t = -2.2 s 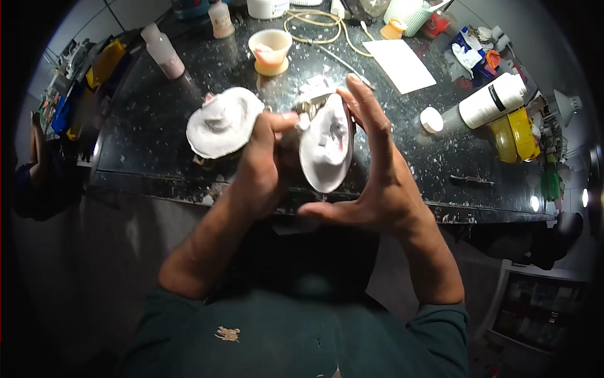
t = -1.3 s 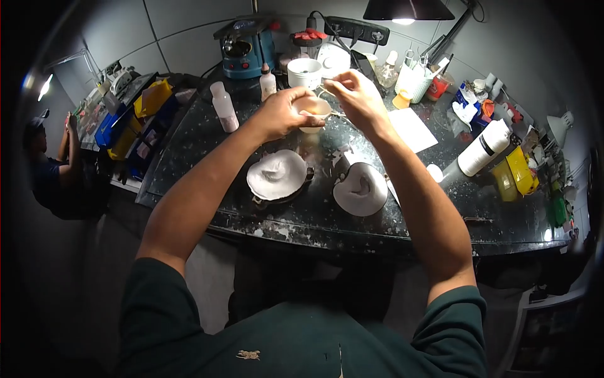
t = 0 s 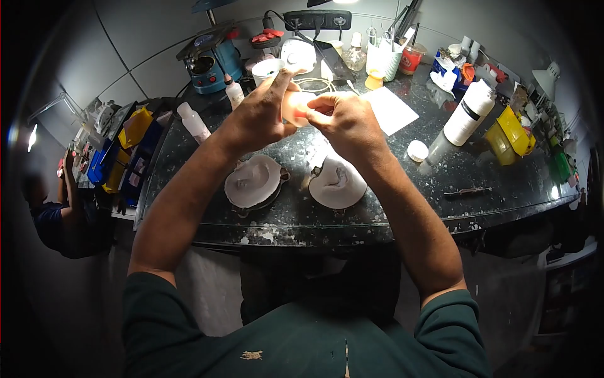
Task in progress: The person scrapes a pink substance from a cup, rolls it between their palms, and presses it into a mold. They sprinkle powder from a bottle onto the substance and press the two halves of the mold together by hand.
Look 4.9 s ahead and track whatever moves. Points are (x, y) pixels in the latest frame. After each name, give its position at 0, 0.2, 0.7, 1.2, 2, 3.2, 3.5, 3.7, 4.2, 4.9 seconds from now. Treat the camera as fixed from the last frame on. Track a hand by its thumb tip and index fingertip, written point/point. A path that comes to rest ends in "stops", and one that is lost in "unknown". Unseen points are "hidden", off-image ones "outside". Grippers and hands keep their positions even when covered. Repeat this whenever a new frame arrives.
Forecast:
small yellowish mixing cup: (295, 109) (290, 113) (287, 118) (273, 113) (250, 104) stops
pink acrylic dough: (301, 112) (295, 118) (299, 104) hidden hidden hidden hidden (297, 141) hidden hidden
left hand: (295, 123)/(301, 72) (298, 135)/(300, 97) (276, 110)/(263, 84) (270, 96)/(290, 84) (211, 180)/(255, 113) (225, 144)/(261, 88) (250, 141)/(268, 90) (269, 114)/(307, 87) (281, 142)/(316, 98) (273, 126)/(326, 102)
right hand: (303, 115)/(307, 112) (299, 120)/(301, 117) (319, 94)/(308, 98) (256, 106)/(278, 59) (223, 224)/(238, 109) (276, 185)/(292, 93) (233, 164)/(274, 86) (296, 92)/(317, 63) (253, 201)/(282, 95) (256, 123)/(298, 79)

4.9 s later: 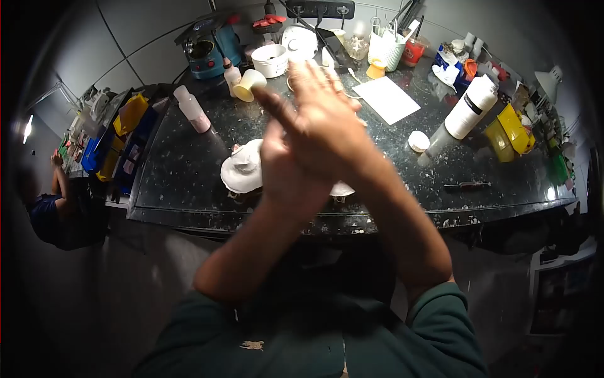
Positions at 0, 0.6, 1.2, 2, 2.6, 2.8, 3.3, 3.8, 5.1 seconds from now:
pink acrylic dough: hidden hidden hidden (349, 141) (333, 142) (329, 142) hidden hidden (319, 160)
left hand: (274, 108)/(330, 86) (299, 148)/(317, 111) (236, 133)/(325, 95) (287, 144)/(334, 104) (260, 132)/(324, 101) (282, 115)/(331, 93) (300, 132)/(332, 111) (240, 154)/(298, 108) (309, 128)/(349, 153)
right hand: (257, 103)/(301, 62) (250, 127)/(304, 60) (255, 143)/(325, 41) (307, 135)/(344, 53) (249, 138)/(291, 79) (331, 69)/(339, 61) (299, 121)/(330, 66) (252, 175)/(286, 85) (327, 164)/(322, 149)

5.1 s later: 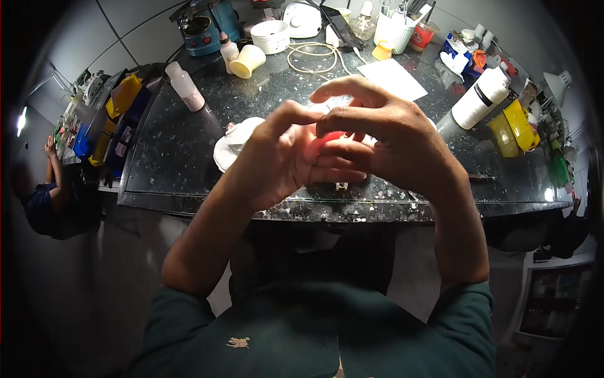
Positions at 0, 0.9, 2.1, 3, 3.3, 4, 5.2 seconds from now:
pink acrylic dough: (324, 142) (319, 117) (285, 110) hidden hidden (320, 131) (331, 148)
left hand: (313, 105)/(356, 135) (322, 136)/(318, 106) (266, 82)/(277, 123) (335, 105)/(339, 71) (395, 278)/(396, 141) (307, 128)/(329, 114) (344, 158)/(355, 168)
right hand: (331, 147)/(328, 129) (346, 117)/(341, 109) (435, 121)/(428, 122) (322, 142)/(403, 50) (250, 242)/(302, 95) (323, 71)/(341, 47) (349, 170)/(334, 137)

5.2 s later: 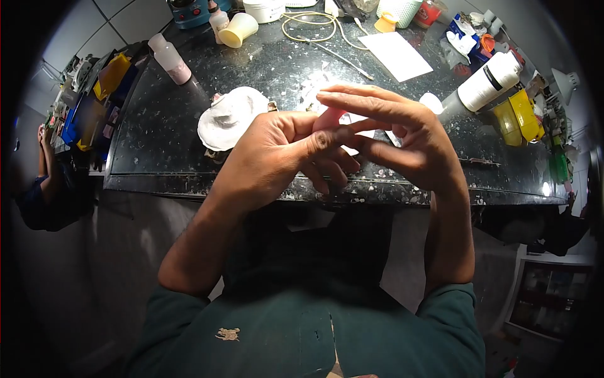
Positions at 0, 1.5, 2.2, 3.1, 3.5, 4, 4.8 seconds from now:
metal flask half with hollow white plaster mold: (353, 138) (375, 153) (370, 146) stops
pink acrylic dough: (328, 119) (371, 142) stops
left hand: (343, 130)/(355, 143) (362, 136)/(353, 102) (370, 149)/(357, 113) (366, 157)/(355, 115) (371, 189)/(348, 113) (366, 188)/(357, 115) (376, 187)/(358, 117)
right hand: (349, 144)/(332, 106) (383, 146)/(386, 129) (387, 153)/(393, 144) (377, 147)/(406, 123) (386, 136)/(427, 110) (391, 167)/(386, 143) (391, 167)/(382, 142)

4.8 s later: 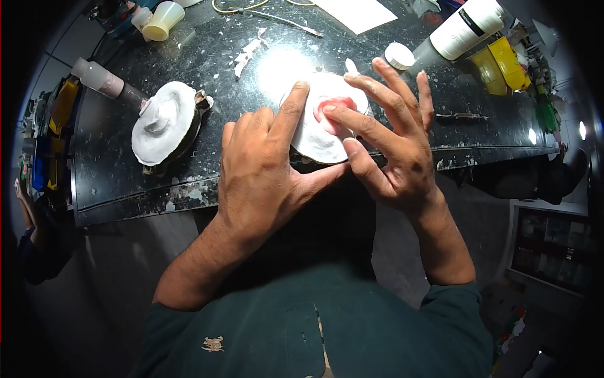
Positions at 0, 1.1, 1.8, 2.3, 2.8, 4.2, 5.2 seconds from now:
metal flask half with hollow white plaster mold: (327, 117) (325, 117) (322, 117) (329, 115) (313, 105) (311, 108) (312, 110)
pink acrylic dough: (333, 113) (332, 114) (326, 107) (326, 107) (326, 107) (326, 107) (318, 109)
large white bottle with black-striped label: (466, 28) (466, 28) (466, 28) (465, 26) (400, 70) (474, 40) (474, 35)
left hand: (342, 167)/(303, 85) (331, 167)/(302, 78) (339, 170)/(300, 80) (330, 161)/(298, 68) (337, 146)/(275, 74) (333, 152)/(276, 73) (327, 153)/(280, 68)
right hand: (356, 141)/(339, 111) (362, 145)/(338, 109) (361, 93)/(364, 87) (447, 24)/(459, 19) (402, 102)/(418, 33) (458, 42)/(474, 22) (330, 159)/(324, 101)

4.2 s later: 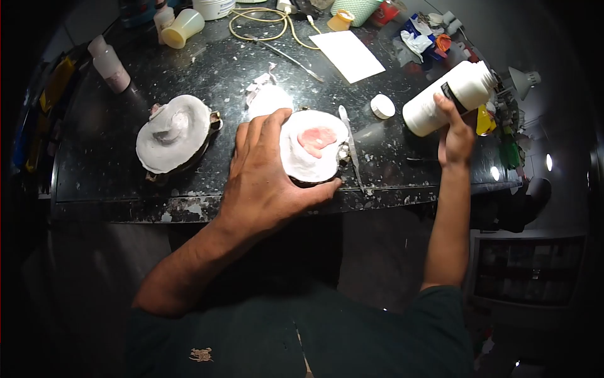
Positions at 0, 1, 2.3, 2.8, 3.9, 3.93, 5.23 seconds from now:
right hand: (435, 99)/(452, 81) (323, 190)/(322, 141) (311, 196)/(313, 140) (316, 194)/(313, 153) (314, 186)/(309, 144) (313, 189)/(307, 148) (325, 180)/(323, 151)

